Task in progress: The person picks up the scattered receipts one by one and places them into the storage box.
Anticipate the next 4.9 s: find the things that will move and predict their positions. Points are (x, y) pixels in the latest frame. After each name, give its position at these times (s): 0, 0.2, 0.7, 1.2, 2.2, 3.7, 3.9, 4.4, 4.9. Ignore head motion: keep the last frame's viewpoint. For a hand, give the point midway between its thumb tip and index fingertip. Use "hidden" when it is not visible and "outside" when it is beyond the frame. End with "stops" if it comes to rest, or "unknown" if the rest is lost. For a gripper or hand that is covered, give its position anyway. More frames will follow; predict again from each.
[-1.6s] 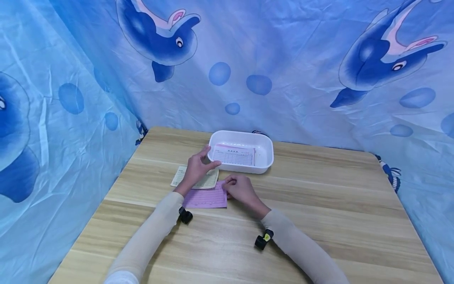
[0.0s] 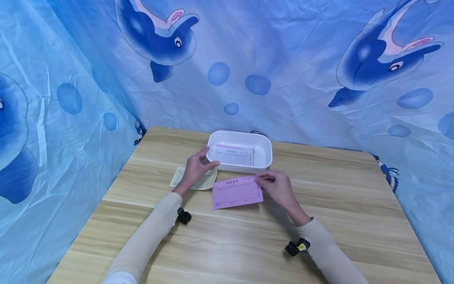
pink receipt: (237, 192) (240, 192) (243, 179) (243, 157) (236, 145) (233, 155) stops
right hand: (252, 180) (257, 178) (263, 167) (265, 147) (252, 138) (251, 136) (248, 141) (236, 159) (224, 173)

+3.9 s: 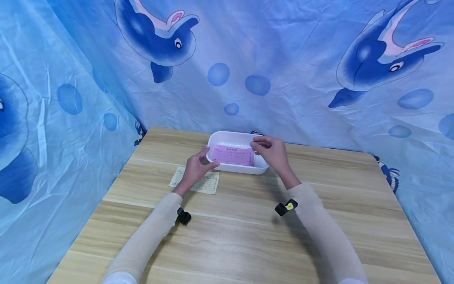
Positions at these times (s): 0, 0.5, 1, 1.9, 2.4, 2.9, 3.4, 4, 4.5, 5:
pale yellow receipt: (197, 182) (197, 182) (197, 182) (197, 182) (197, 182) (201, 189) (202, 192) (210, 192) (224, 193) (232, 180)
right hand: (248, 142) (236, 159) (224, 174) (212, 178) (209, 178) (211, 180) (213, 181) (224, 181) (237, 180) (248, 168)

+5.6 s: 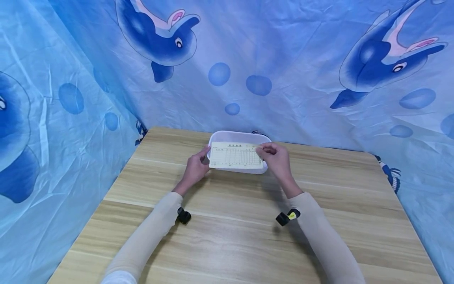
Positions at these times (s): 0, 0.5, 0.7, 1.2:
pale yellow receipt: (236, 155) (238, 146) (238, 146) (235, 151)

